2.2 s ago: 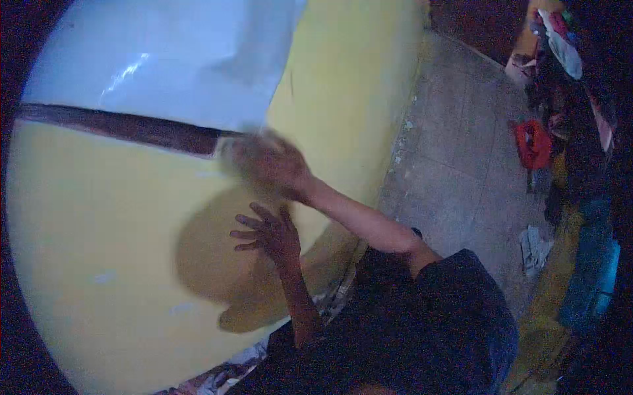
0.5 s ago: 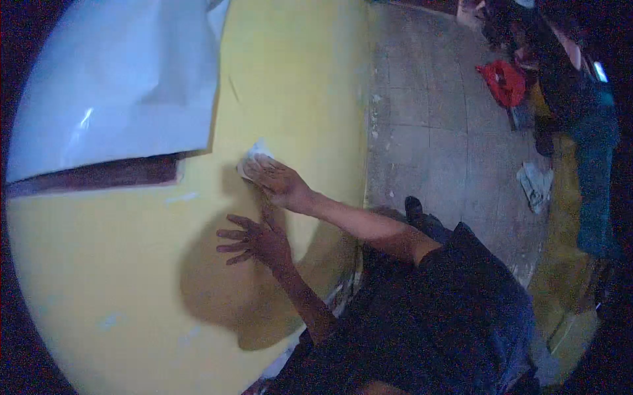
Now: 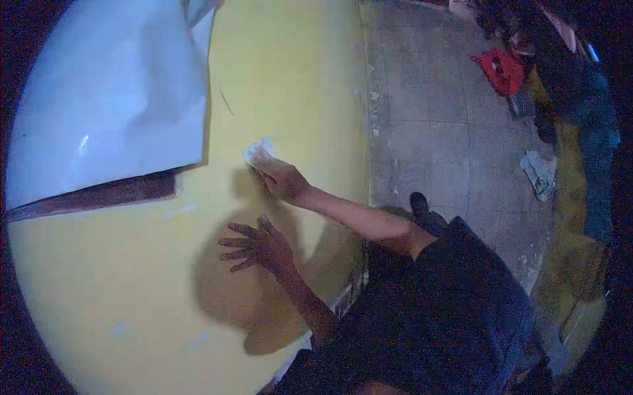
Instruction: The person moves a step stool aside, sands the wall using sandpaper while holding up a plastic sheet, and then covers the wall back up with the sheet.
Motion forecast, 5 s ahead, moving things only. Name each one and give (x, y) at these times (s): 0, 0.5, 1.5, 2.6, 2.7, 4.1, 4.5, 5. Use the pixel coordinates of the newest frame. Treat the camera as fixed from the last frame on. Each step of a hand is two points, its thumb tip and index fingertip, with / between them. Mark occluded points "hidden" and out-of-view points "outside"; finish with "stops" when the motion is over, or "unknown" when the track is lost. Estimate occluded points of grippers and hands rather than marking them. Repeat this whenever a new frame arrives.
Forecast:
folded white sandpaper: (259, 155) (254, 137) (241, 101) (256, 84) (230, 103) (247, 93) (249, 96) (252, 97)
right hand: (265, 170)/(255, 158) (263, 154)/(253, 130) (249, 115)/(234, 100) (258, 99)/(246, 79) (240, 117)/(226, 101) (236, 132)/(227, 98) (255, 118)/(239, 95) (257, 120)/(241, 100)

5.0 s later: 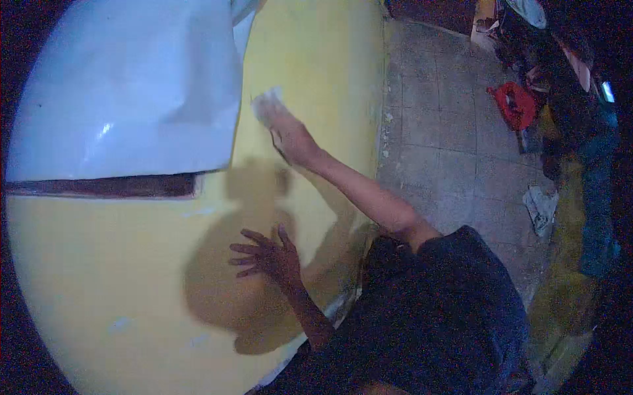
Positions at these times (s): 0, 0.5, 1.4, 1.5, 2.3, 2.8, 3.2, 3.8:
folded white sandpaper: (269, 106) (265, 100) (264, 110) (288, 88) (300, 124) (315, 118) (301, 137) (322, 123)
right hand: (271, 127)/(259, 107) (262, 126)/(250, 104) (264, 126)/(254, 100) (279, 114)/(268, 93) (290, 149)/(284, 127) (305, 146)/(298, 127) (313, 154)/(303, 131) (329, 133)/(323, 117)

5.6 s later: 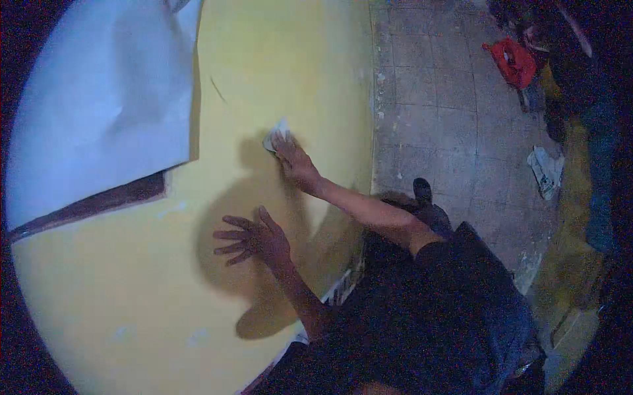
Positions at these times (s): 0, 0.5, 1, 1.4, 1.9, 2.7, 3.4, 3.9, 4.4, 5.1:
folded white sandpaper: (279, 138) (276, 154) (280, 160) (275, 167) (259, 160) (199, 153) (172, 97) (194, 65) (231, 68) (195, 87)
right hand: (271, 164)/(263, 149) (276, 180)/(266, 161) (284, 180)/(278, 170) (280, 178)/(277, 161) (263, 177)/(257, 154) (211, 148)/(210, 123) (175, 110)/(171, 89) (198, 81)/(192, 51) (228, 92)/(223, 68) (209, 104)/(200, 88)

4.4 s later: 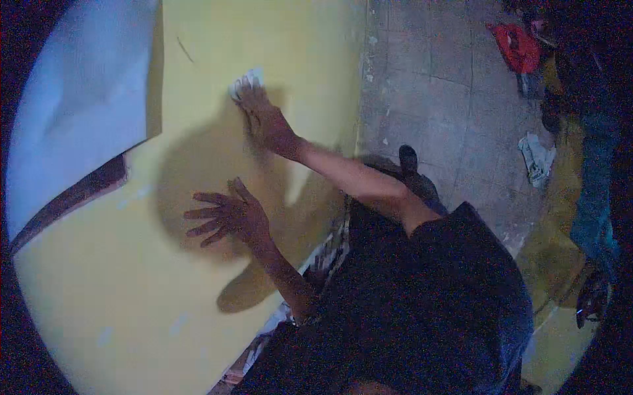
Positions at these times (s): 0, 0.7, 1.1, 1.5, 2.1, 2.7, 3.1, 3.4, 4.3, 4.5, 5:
folded white sandpaper: (247, 88) (209, 102) (239, 68) (268, 67) (257, 56) (220, 74) (209, 69) (193, 47) (189, 18) outside outside
left hand: (237, 180)/(195, 197) (223, 183)/(182, 200) (224, 173)/(186, 188) (236, 167)/(197, 183) (216, 161)/(176, 180) (211, 169)/(173, 188) (228, 172)/(190, 188) (237, 170)/(199, 182) (226, 166)/(194, 184) (231, 170)/(198, 190) (216, 150)/(191, 177)
right hand: (246, 113)/(239, 87) (225, 120)/(214, 104) (236, 97)/(232, 85) (264, 87)/(263, 67) (247, 76)/(247, 63) (228, 91)/(221, 74) (214, 95)/(201, 79) (205, 59)/(193, 42) (191, 38)/(176, 22) outside outside

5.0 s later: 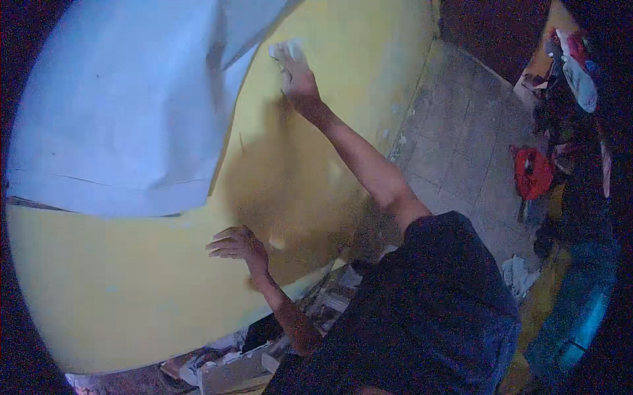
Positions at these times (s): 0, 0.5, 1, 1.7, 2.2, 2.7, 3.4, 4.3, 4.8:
folded white sandpaper: (287, 54) (282, 49) (270, 60) (280, 73) (297, 72) (282, 80) (285, 99) (286, 76) (285, 86)
left hand: (240, 224)/(214, 234) (256, 208)/(215, 236) (254, 213)/(216, 238) (252, 219)/(218, 248) (260, 211)/(228, 238) (253, 220)/(224, 246) (252, 223)/(225, 241) (256, 220)/(229, 243) (258, 234)/(231, 258)
right hand: (285, 73)/(277, 48) (277, 76)/(266, 54) (267, 95)/(248, 72) (283, 83)/(277, 65) (302, 77)/(297, 63) (279, 95)/(277, 75) (278, 116)/(280, 98) (282, 98)/(280, 74) (287, 106)/(282, 87)

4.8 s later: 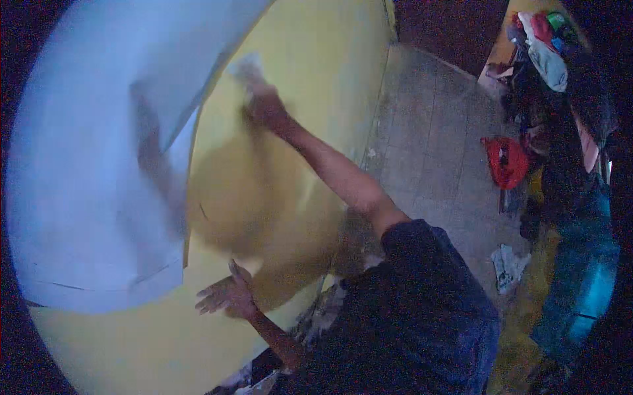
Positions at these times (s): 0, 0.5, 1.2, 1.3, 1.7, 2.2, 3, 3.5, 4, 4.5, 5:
folded white sandpaper: (245, 69) (232, 73) (263, 90) (273, 83) (262, 93) (239, 107) (263, 91) (269, 90) (268, 101) (257, 121) (267, 113)
left hand: (230, 264)/(202, 298) (234, 267)/(218, 279) (232, 260)/(205, 295) (240, 257)/(209, 284) (242, 265)/(214, 292) (234, 264)/(209, 301) (236, 266)/(205, 303) (241, 276)/(209, 302) (237, 265)/(211, 296) (241, 277)/(223, 284) (296, 263)/(289, 257)
right hand: (249, 94)/(241, 69) (239, 90)/(227, 68) (258, 105)/(259, 98) (270, 100)/(272, 96) (263, 105)/(262, 91) (241, 131)/(237, 106) (267, 90)/(268, 73) (271, 98)/(268, 76) (266, 114)/(265, 98) (259, 134)/(256, 117) (266, 126)/(264, 108)

